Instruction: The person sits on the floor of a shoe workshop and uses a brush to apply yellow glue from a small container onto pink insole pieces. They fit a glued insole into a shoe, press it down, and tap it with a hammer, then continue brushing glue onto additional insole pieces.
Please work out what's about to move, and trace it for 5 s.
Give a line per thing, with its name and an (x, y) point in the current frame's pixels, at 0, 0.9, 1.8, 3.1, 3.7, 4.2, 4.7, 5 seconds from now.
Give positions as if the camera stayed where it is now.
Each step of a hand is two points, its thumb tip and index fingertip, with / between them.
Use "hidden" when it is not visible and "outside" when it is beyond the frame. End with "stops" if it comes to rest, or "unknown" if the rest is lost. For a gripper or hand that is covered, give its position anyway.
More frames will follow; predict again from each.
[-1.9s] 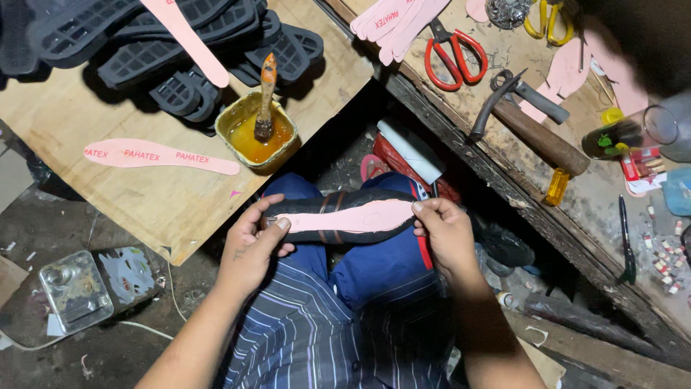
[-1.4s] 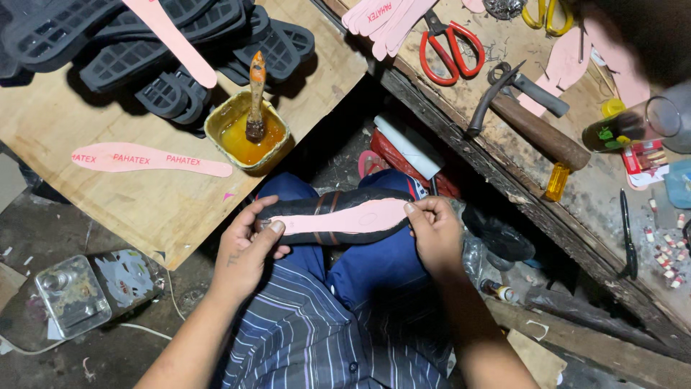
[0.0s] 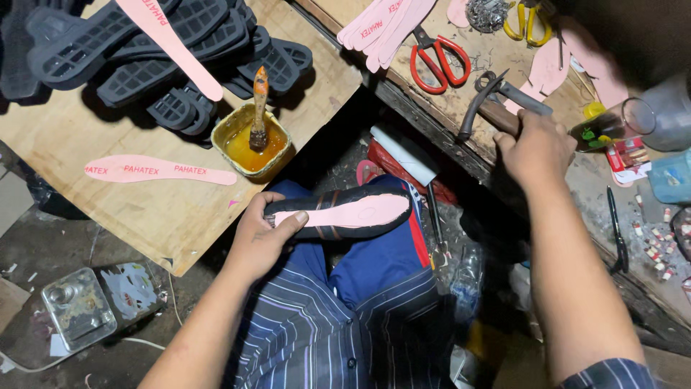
black shoe with brown strap: (338, 214) (334, 216) (337, 214) (331, 214) (341, 220) (357, 210) (349, 206) (338, 210)
pink insole piece: (341, 215) (339, 214) (342, 215) (335, 216) (343, 221) (357, 208) (355, 210) (346, 221)
wooden-handled hammer: (510, 123) (417, 241) (357, 236) (358, 235) (448, 166) (517, 111) (520, 126) (520, 126)
left hand: (305, 217)/(287, 202) (300, 214)/(288, 200) (302, 218)/(292, 204) (297, 245)/(286, 200) (303, 255)/(287, 207) (338, 245)/(338, 187) (341, 247)/(326, 200) (327, 243)/(298, 197)
right hand: (496, 135)/(517, 113) (402, 256)/(411, 236) (357, 253)/(373, 252) (321, 254)/(324, 220) (432, 190)/(450, 170) (512, 132)/(537, 113) (365, 192)/(400, 162) (377, 191)/(384, 162)

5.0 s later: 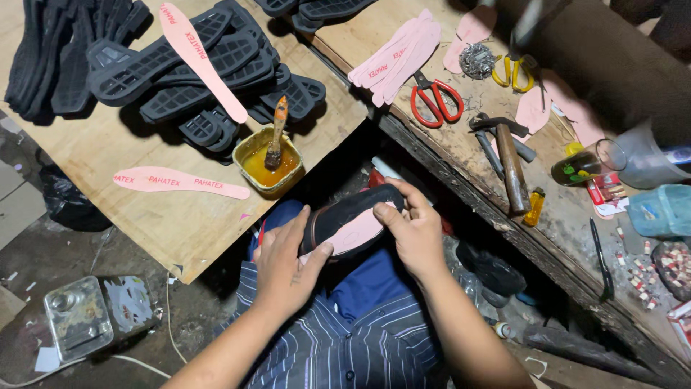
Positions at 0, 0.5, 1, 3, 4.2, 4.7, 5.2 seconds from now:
pink insole piece: (350, 233) (333, 244) (311, 227) hidden hidden hidden hidden
left hand: (331, 253)/(307, 210) (317, 257)/(313, 210) (271, 204)/(323, 182) (327, 219)/(320, 188) (320, 255)/(334, 218) (227, 147)/(222, 142) (228, 106)/(219, 93)
right hand: (379, 207)/(386, 183) (355, 246)/(370, 193) (348, 319)/(406, 239) outside (368, 270)/(386, 211) (366, 272)/(385, 210) (372, 270)/(395, 207)

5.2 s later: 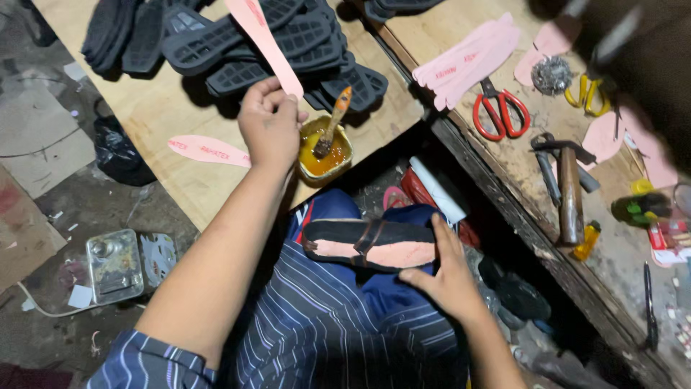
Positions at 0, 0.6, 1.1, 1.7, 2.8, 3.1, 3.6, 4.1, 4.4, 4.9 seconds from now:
black shoe with brown strap: (370, 244) (393, 243) (381, 238) (377, 234) stops
pink insole piece: (266, 41) (390, 270) (403, 246) (391, 239) (386, 240) (381, 241) (379, 240) (378, 245) (375, 241) (381, 234)
left hand: (294, 90)/(286, 75) (330, 238)/(332, 229) (331, 236)/(334, 209) (330, 239)/(331, 202) (332, 226)/(332, 207) (331, 228)/(331, 208) (329, 226)/(329, 207) (363, 252)/(334, 213) (364, 241)/(333, 209) (347, 227)/(336, 201)
right hand: (405, 276)/(440, 217) (437, 301)/(430, 278) (455, 256)/(448, 245) (439, 242)/(433, 232) (453, 243)/(454, 243) (450, 246)/(450, 247) (444, 244)/(456, 246) (387, 254)/(419, 212) (380, 246)/(403, 214) (445, 227)/(464, 195)

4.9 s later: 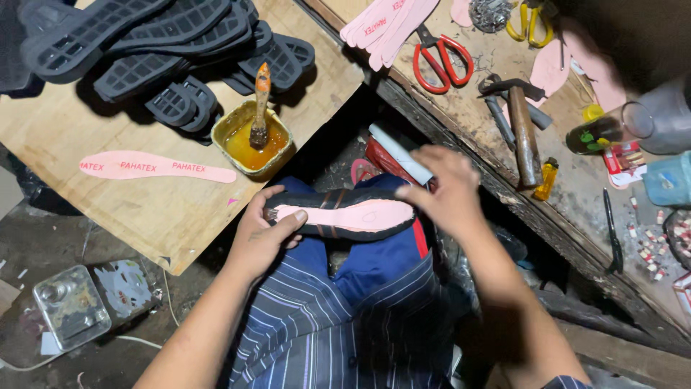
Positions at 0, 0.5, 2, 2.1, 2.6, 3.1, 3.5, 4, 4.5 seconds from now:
wooden-handled hammer: (523, 131) (543, 115) (373, 253) (392, 233) (401, 252) (353, 242) (359, 240) (349, 245) (366, 255)
left hand: (301, 218)/(286, 192) (301, 213)/(288, 198) (300, 209)/(284, 191) (299, 208)/(285, 191) (303, 210)/(287, 191) (303, 213)/(293, 193) (301, 211)/(293, 191) (290, 210)/(294, 196) (264, 202)/(292, 197)
right hand: (404, 196)/(417, 159) (536, 136)/(541, 132) (378, 275)/(386, 270) (392, 271)/(397, 255) (366, 262)/(379, 239) (356, 266)/(368, 249) (374, 265)/(381, 241) (354, 279)/(362, 258) (332, 273)/(337, 243)

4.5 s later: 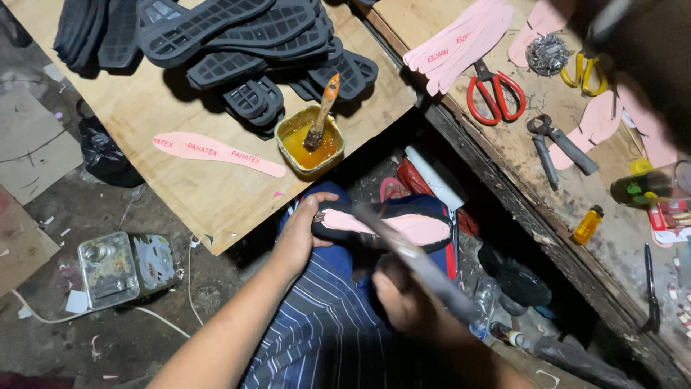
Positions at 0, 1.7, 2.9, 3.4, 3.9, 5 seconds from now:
wooden-handled hammer: (402, 265) (565, 182) stops
black shoe with brown strap: (381, 227) (440, 198) hidden hidden hidden hidden
left hand: (310, 199)/(334, 199) (357, 245)/(369, 190) unknown
right hand: (368, 276)/(374, 249) (542, 185)/(525, 165) (463, 95)/(490, 67) (465, 93)/(492, 65) (485, 76)/(504, 54) (450, 228)/(436, 214)

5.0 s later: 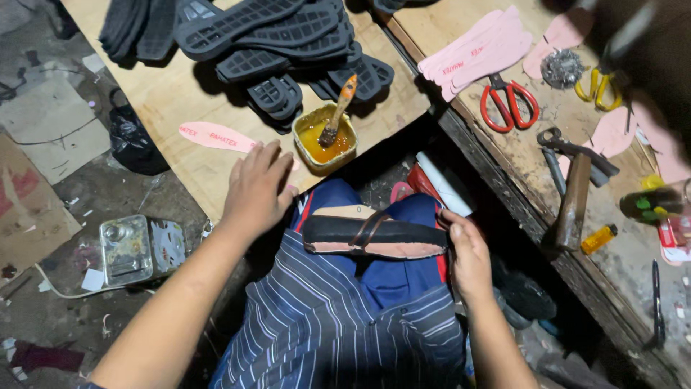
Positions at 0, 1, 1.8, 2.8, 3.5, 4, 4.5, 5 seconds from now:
black shoe with brown strap: (374, 232) (395, 227) (384, 221) stops
pink insole piece: (235, 142) (380, 265) (398, 221) (393, 218) stops
left hand: (292, 191)/(288, 158) (331, 256)/(338, 241) (322, 204)/(339, 189) (320, 203)/(338, 187) (319, 200)/(338, 186) (334, 208)/(339, 186) (332, 210)/(335, 190) (330, 211)/(333, 191)
right hand: (455, 229)/(442, 216) (435, 272)/(409, 264) (444, 234)/(444, 222) (437, 232)/(435, 221) (437, 232)/(435, 221) (435, 231)/(433, 220) (445, 231)/(445, 222) (450, 238)/(447, 243)

